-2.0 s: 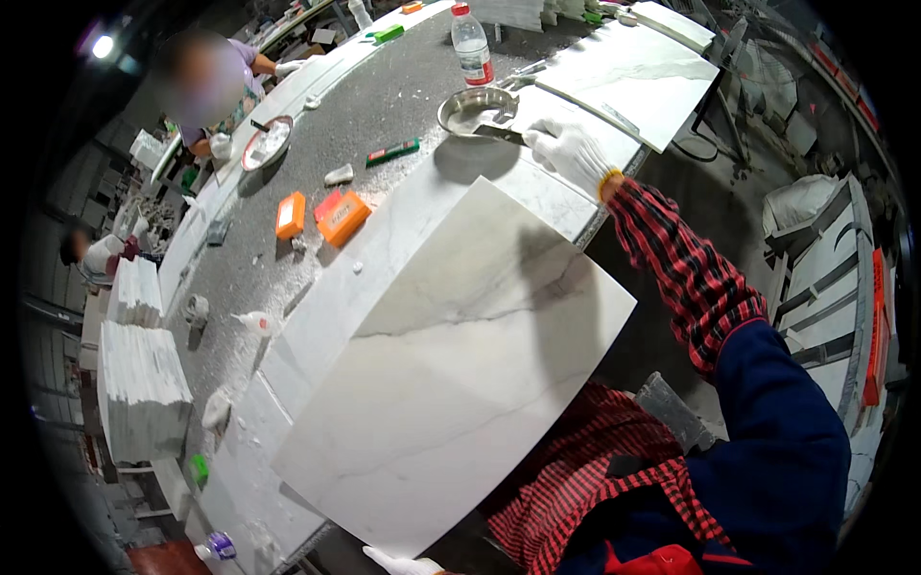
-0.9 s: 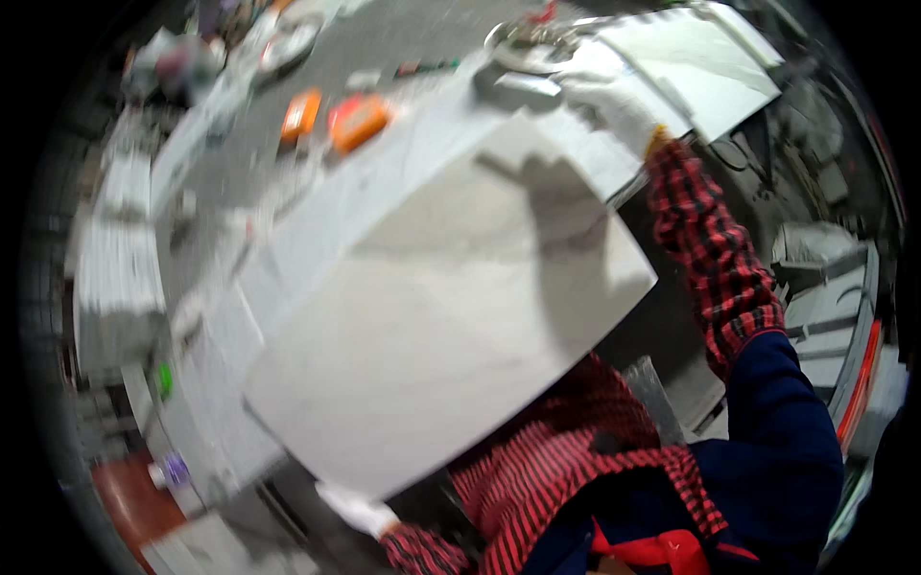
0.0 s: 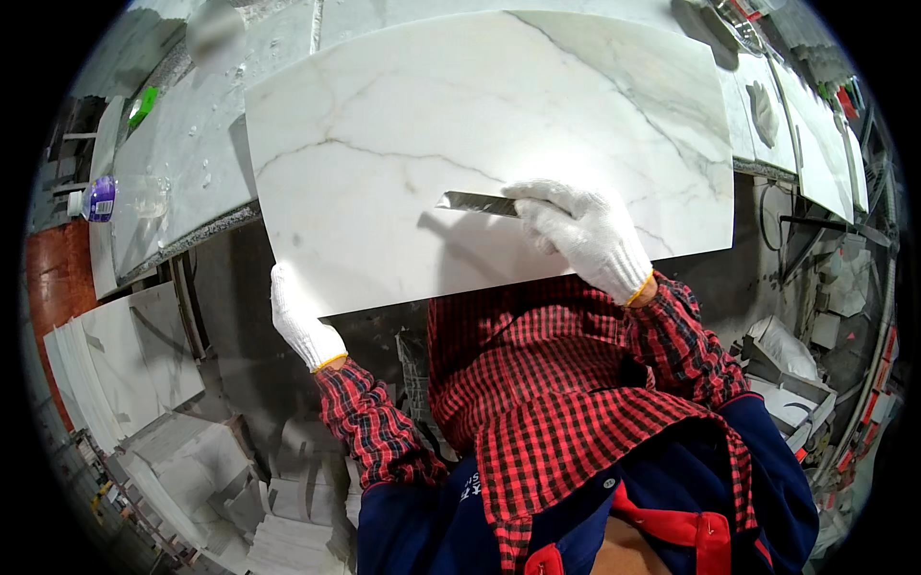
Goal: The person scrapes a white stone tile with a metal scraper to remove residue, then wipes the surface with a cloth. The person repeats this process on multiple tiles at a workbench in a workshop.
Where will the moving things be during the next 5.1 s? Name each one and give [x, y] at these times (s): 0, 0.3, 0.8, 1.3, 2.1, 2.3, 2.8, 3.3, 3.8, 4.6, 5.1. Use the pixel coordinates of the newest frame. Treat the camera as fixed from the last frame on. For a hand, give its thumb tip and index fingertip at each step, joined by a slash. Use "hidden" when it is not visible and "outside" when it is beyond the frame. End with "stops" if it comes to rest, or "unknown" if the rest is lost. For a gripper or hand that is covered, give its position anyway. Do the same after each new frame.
white veined stone tile: [489, 151] [488, 153] [499, 148] [496, 155] [495, 158] [494, 161] [498, 167] [496, 126] [496, 126] [510, 123] [510, 123]
metal scraper blade: [486, 204] [494, 199] [625, 180] [680, 173] [757, 49] [753, 132] [766, 181] [719, 133] [570, 137] [496, 154] [480, 179]
left hand: [278, 274]/[280, 261] [277, 277]/[279, 264] [259, 282]/[269, 259] [246, 295]/[253, 266] [249, 309]/[252, 279] [249, 315]/[257, 286] [241, 319]/[246, 291] [236, 284]/[241, 254] [267, 227]/[262, 208] [308, 195]/[286, 174] [307, 196]/[286, 175]
right hand: [528, 210]/[513, 194] [538, 209]/[524, 190] [660, 198]/[643, 188] [707, 199]/[696, 186] [763, 65]/[755, 56] [769, 156]/[762, 145] [767, 207]/[766, 196] [744, 151]/[735, 140] [619, 141]/[612, 129] [556, 179]/[520, 143] [542, 192]/[514, 175]

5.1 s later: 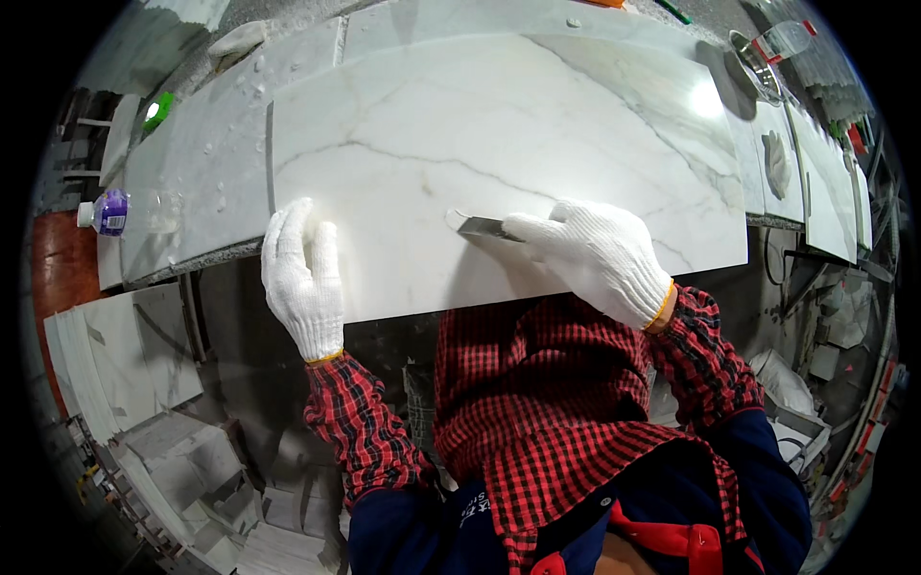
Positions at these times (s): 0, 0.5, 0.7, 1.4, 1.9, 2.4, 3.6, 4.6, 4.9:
metal scraper blade: [492, 229] [624, 157] [613, 159] [621, 155] [616, 151] [617, 153] [616, 154] [606, 155] [728, 109]
small white glue bottle: outside outside outside [340, 17] [406, 308] [423, 282] [373, 276] outside outside
left hand: [323, 230]/[304, 207] [341, 73]/[309, 56] [374, 12]/[328, 4] [322, 19]/[326, 17] [400, 310]/[390, 290] [419, 289]/[405, 282] [363, 272]/[364, 252] [344, 25]/[314, 11] [281, 249]/[254, 229]
right hand: [550, 245]/[524, 227] [640, 189]/[645, 158] [632, 195]/[637, 163] [633, 190]/[639, 162] [635, 184]/[638, 157] [636, 185]/[639, 158] [633, 189]/[639, 160] [632, 190]/[632, 165] [748, 148]/[738, 121]

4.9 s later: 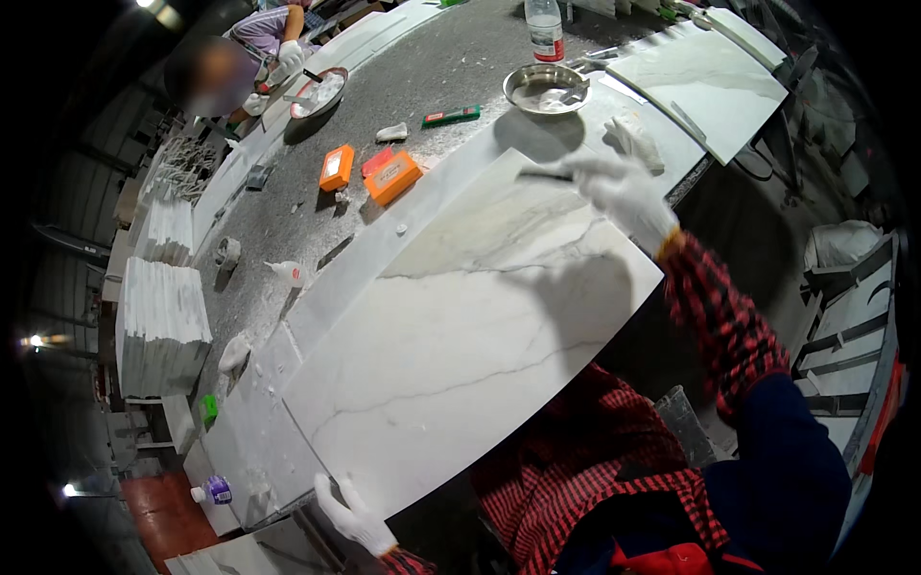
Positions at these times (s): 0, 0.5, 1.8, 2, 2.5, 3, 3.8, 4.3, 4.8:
metal scraper blade: [547, 171] [565, 103] [519, 127] [482, 206] [433, 365] [447, 296] [535, 73] [502, 245] [495, 246]
left hand: [341, 480]/[320, 473] [354, 487]/[336, 478] [329, 480]/[312, 472] [320, 464]/[297, 458] [332, 465]/[309, 458] [357, 448]/[316, 437] [434, 411]/[381, 385] [435, 397]/[378, 381] [430, 393]/[373, 369]
right hand: [587, 184]/[564, 168] [582, 104]/[573, 102] [546, 125]/[535, 124] [511, 193]/[500, 195] [468, 348]/[446, 340] [477, 279]/[462, 275] [554, 73]/[541, 66] [538, 255]/[522, 231] [537, 251]/[520, 234]

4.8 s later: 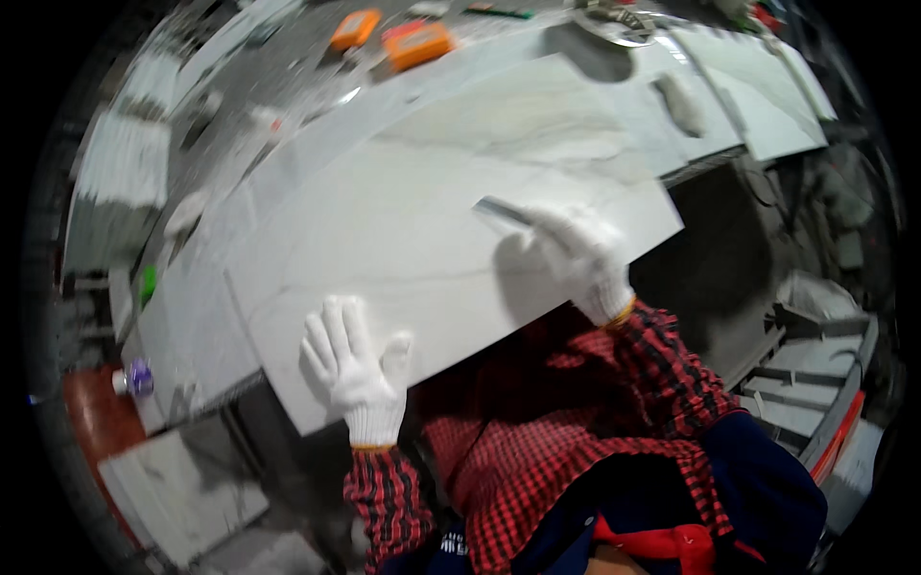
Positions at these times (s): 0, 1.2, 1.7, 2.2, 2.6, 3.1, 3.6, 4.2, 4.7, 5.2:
metal scraper blade: [507, 211] [389, 295] [386, 306] [374, 312] [362, 332] [399, 335] [376, 304] [369, 311] [360, 352] [392, 323]
left hand: [405, 337]/[350, 303] [383, 382]/[300, 341] [313, 372]/[267, 349] [313, 369]/[271, 347] [314, 366]/[272, 344] [307, 368]/[265, 349] [308, 368]/[267, 346] [309, 364]/[271, 342] [301, 382]/[260, 365] [295, 434]/[263, 431]
right hand: [547, 230]/[536, 209] [419, 304]/[408, 284] [425, 333]/[405, 301] [415, 330]/[402, 306] [413, 351]/[369, 324] [427, 357]/[396, 321] [408, 323]/[374, 296] [404, 330]/[365, 297] [383, 380]/[360, 346] [414, 353]/[396, 318]

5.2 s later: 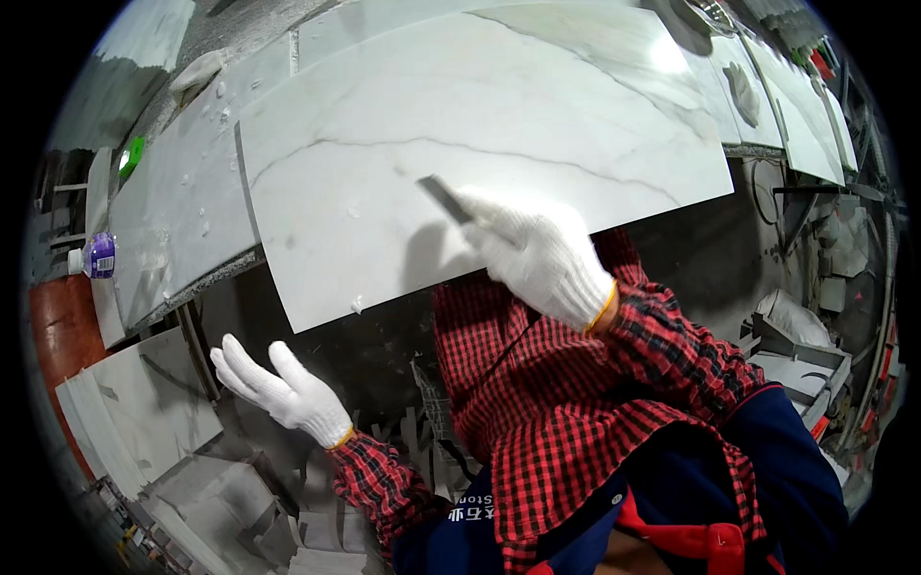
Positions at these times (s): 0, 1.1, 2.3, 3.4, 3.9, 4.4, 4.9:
metal scraper blade: [448, 200] [420, 184] [415, 171] [411, 276] [500, 301] [510, 291] [500, 307]
left hand: [271, 341]/[231, 331] [281, 271]/[257, 245] [281, 271]/[253, 247] [284, 269]/[254, 245] [440, 246]/[437, 194] [309, 355]/[267, 346] [347, 237]/[283, 211]
right hand: [467, 239]/[451, 196] [469, 215]/[428, 167] [468, 203]/[427, 165] [450, 291]/[421, 268] [537, 318]/[519, 295] [548, 311]/[530, 284] [537, 326]/[525, 308]

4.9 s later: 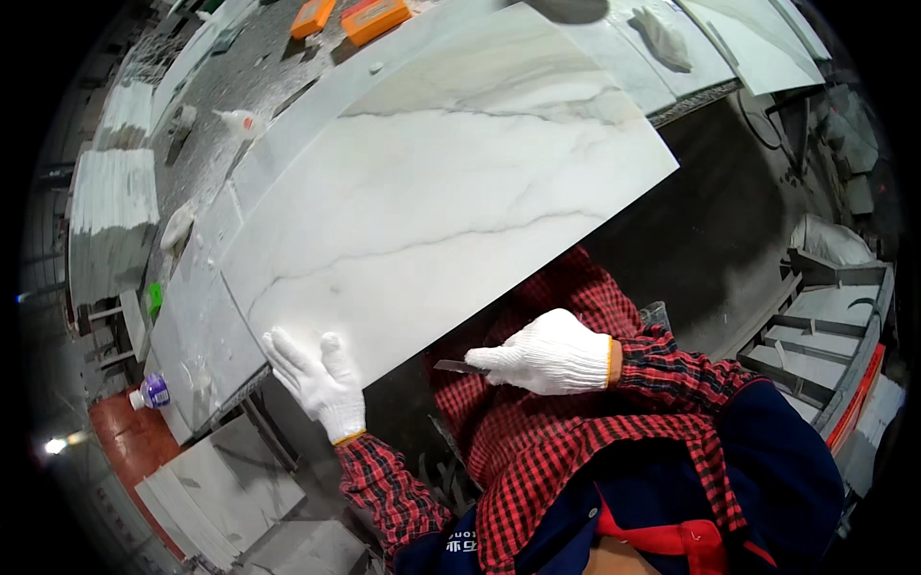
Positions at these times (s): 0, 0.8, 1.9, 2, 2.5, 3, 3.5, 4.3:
metal scraper blade: [459, 368] [483, 340] [592, 122] [593, 121] [588, 127] [458, 287] [519, 233] [540, 166]
left hand: [328, 340]/[276, 333] [385, 225]/[325, 197] [309, 146]/[309, 111] [326, 125]/[325, 92] [276, 224]/[277, 182] [470, 280]/[442, 249] [439, 350]/[421, 314] [467, 333]/[440, 268]
right hand: [498, 376]/[484, 363] [522, 351]/[494, 328] [615, 154]/[608, 118] [616, 154]/[607, 118] [613, 159]/[604, 123] [516, 327]/[488, 286] [559, 259]/[544, 230] [560, 201]/[552, 154]

